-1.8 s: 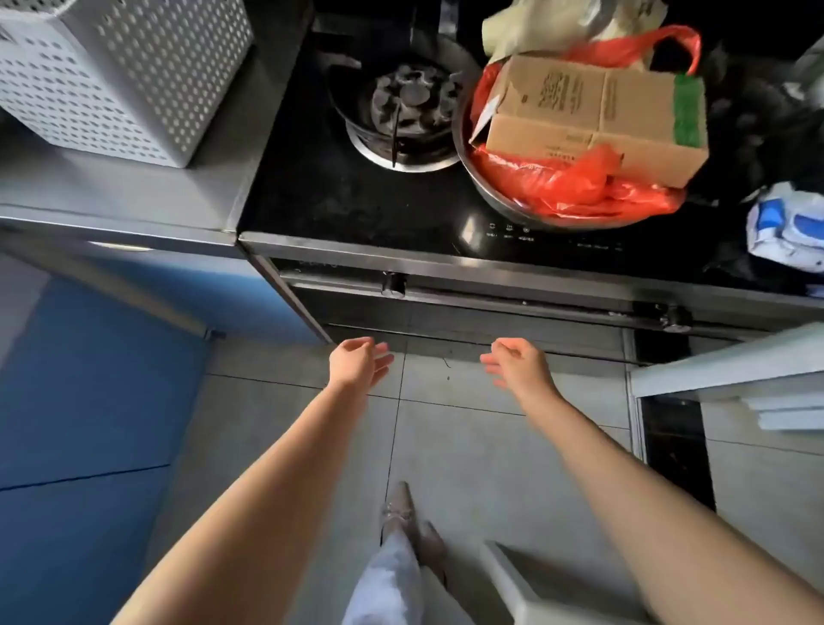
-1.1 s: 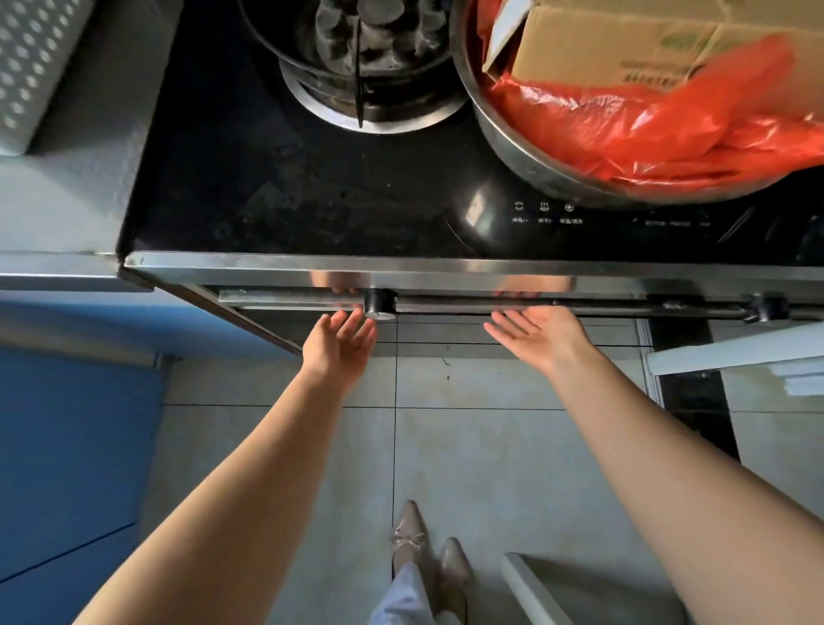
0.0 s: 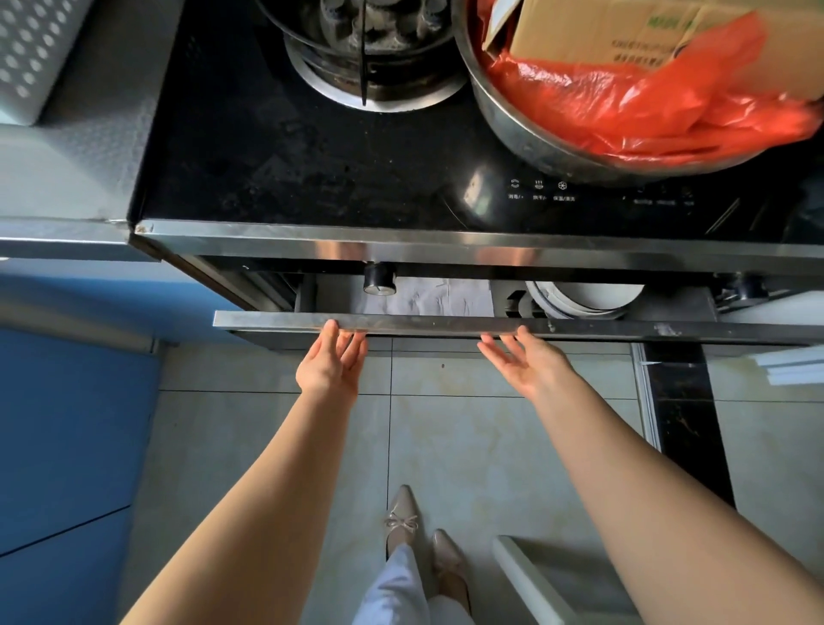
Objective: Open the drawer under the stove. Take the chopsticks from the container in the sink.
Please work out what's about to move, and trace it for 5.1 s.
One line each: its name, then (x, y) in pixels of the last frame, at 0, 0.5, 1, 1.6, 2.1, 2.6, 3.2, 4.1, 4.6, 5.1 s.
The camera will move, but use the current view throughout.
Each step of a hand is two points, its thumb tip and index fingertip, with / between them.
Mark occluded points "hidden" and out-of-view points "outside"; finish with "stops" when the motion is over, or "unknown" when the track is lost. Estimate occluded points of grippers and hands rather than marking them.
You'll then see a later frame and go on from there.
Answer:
stainless steel drawer: (496, 309) (504, 334) (505, 338) (503, 327) (476, 292) stops
left hand: (340, 323)/(344, 329) (337, 381)/(340, 380) (335, 395)/(337, 390) (330, 374)/(341, 378) (330, 440)/(350, 432) outside unknown
right hand: (512, 328)/(504, 327) (513, 385)/(511, 382) (513, 396)/(513, 390) (518, 377)/(509, 378) (572, 412)/(545, 411) outside unknown

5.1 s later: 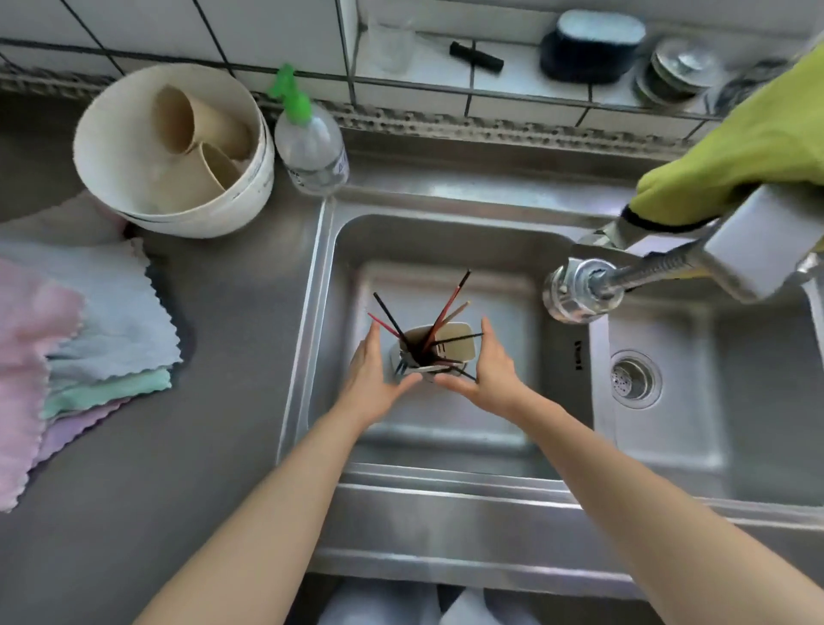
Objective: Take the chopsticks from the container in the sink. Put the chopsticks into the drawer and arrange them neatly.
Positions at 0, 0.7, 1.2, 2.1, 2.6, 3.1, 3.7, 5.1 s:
bunch of black and teal chopsticks: (402, 335) (407, 311) (403, 314) (394, 373) (534, 492) (736, 605) outside outside
bunch of red, orange and dark chopsticks: (440, 325) (440, 313) (448, 317) (519, 379) (823, 620) outside outside outside
left hand: (422, 374)/(375, 318) (415, 322)/(414, 311) (412, 306)/(418, 327) (383, 328)/(404, 375) (522, 423)/(533, 468) (779, 542)/(758, 589) outside outside
right hand: (434, 377)/(486, 321) (424, 322)/(426, 315) (440, 302)/(424, 320) (517, 338)/(497, 395) outside/(814, 619) outside outside outside

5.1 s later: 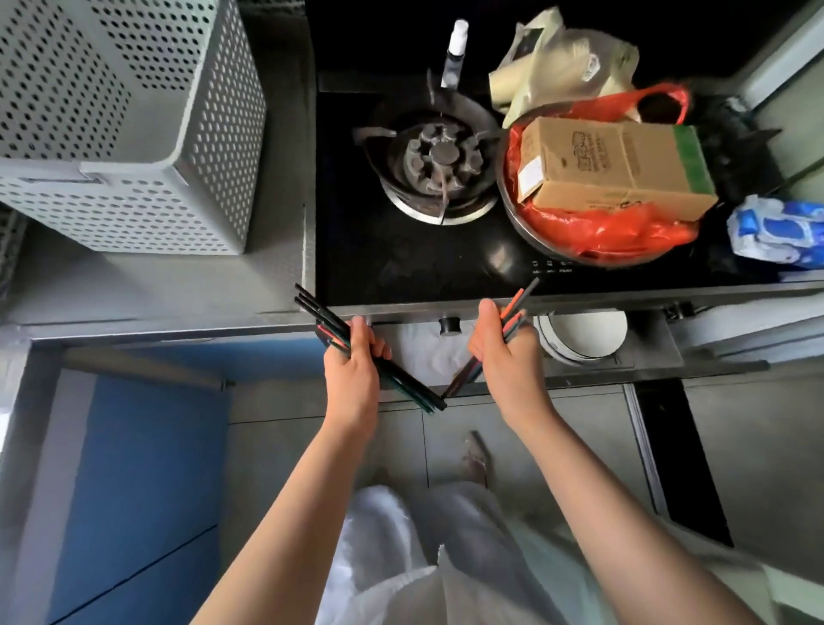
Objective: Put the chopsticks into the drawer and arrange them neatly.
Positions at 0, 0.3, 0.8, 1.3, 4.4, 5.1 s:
bunch of black and teal chopsticks: (371, 354) (402, 354) (428, 362) (435, 365) (447, 386) (438, 388)
bunch of red, orange and dark chopsticks: (491, 340) (505, 313) (486, 310) (471, 335) (470, 357) (462, 366)
left hand: (358, 316)/(367, 350) (377, 323)/(395, 346) (401, 348)/(416, 356) (414, 352)/(427, 355) (411, 384)/(406, 391) (416, 390)/(416, 401)
right hand: (482, 301)/(484, 348) (486, 288)/(508, 321) (466, 308)/(496, 323) (457, 338)/(475, 354) (444, 360)/(460, 365) (427, 367)/(443, 371)

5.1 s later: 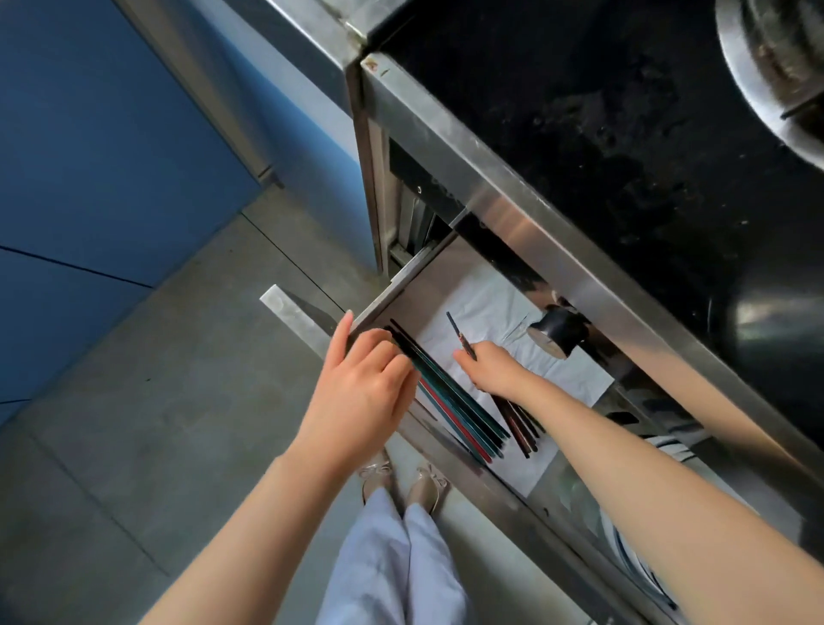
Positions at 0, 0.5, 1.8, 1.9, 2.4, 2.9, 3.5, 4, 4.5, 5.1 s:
bunch of black and teal chopsticks: (445, 394) (445, 394) (445, 394) (433, 387) (430, 383) (429, 387) (423, 381) (413, 366) (403, 371) (408, 383)
bunch of red, orange and dark chopsticks: (496, 393) (456, 370) (458, 374) (461, 374) (464, 373) (460, 373) (466, 378) (470, 378) (461, 378) (440, 367)
left hand: (406, 364)/(394, 378) (397, 369)/(385, 385) (394, 369)/(386, 389) (393, 371)/(387, 389) (391, 371)/(384, 387) (391, 369)/(381, 386) (383, 375)/(375, 397) (382, 379)/(372, 402) (376, 382)/(368, 404) (374, 383)/(367, 404)
right hand: (455, 349)/(468, 374) (427, 345)/(432, 347) (457, 400)/(445, 362) (451, 413)/(441, 369) (447, 422)/(444, 371) (442, 415)/(438, 372) (443, 426)/(431, 386) (412, 398)/(399, 363) (416, 402)/(404, 365) (439, 402)/(441, 357)

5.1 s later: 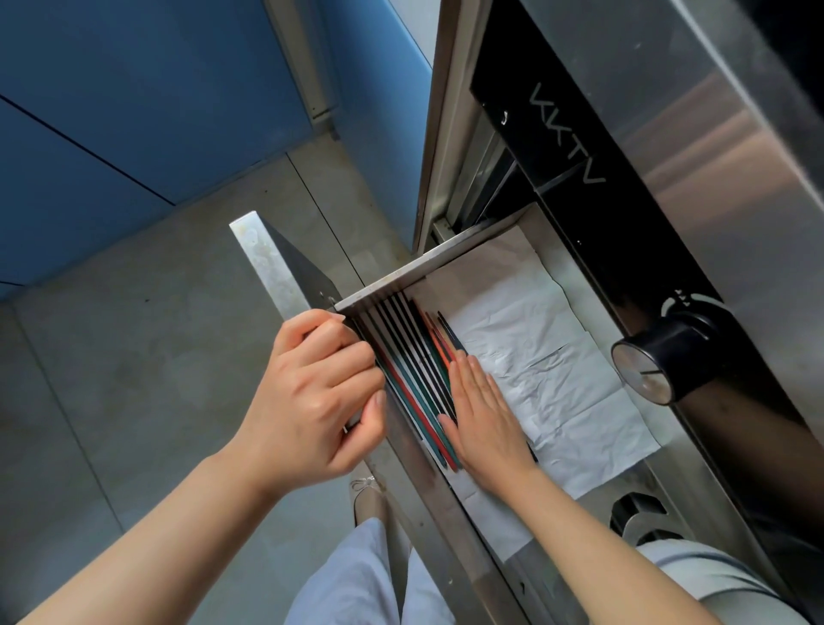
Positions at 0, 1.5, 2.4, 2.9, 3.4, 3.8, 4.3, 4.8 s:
bunch of black and teal chopsticks: (413, 380) (415, 388) (418, 387) (421, 394) stops
bunch of red, orange and dark chopsticks: (461, 371) (451, 357) (452, 351) (452, 370) (464, 384) stops
right hand: (442, 413)/(458, 362) (435, 387)/(445, 343) (428, 367)/(434, 327) (460, 370)/(464, 326) (478, 482)/(486, 469) (469, 465)/(480, 451) (478, 475)/(478, 459) (480, 465)/(484, 453)

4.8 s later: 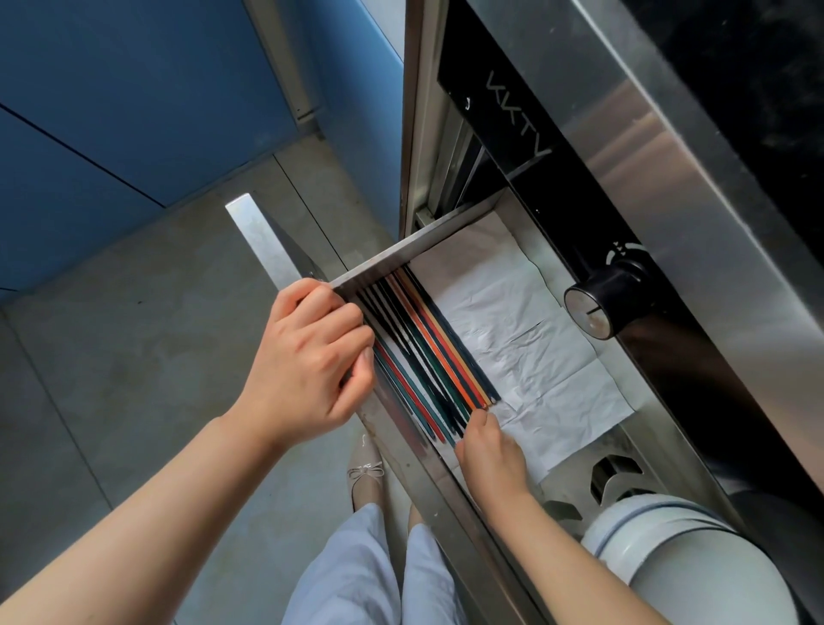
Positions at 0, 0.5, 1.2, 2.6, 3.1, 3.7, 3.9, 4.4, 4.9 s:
right hand: (469, 433)/(472, 422) (458, 437)/(460, 438) (449, 444)/(448, 443) (448, 420)/(443, 422) (476, 391)/(483, 396) (496, 367)/(501, 376) (500, 367)/(508, 380) (490, 365)/(496, 374) (472, 426)/(487, 429)

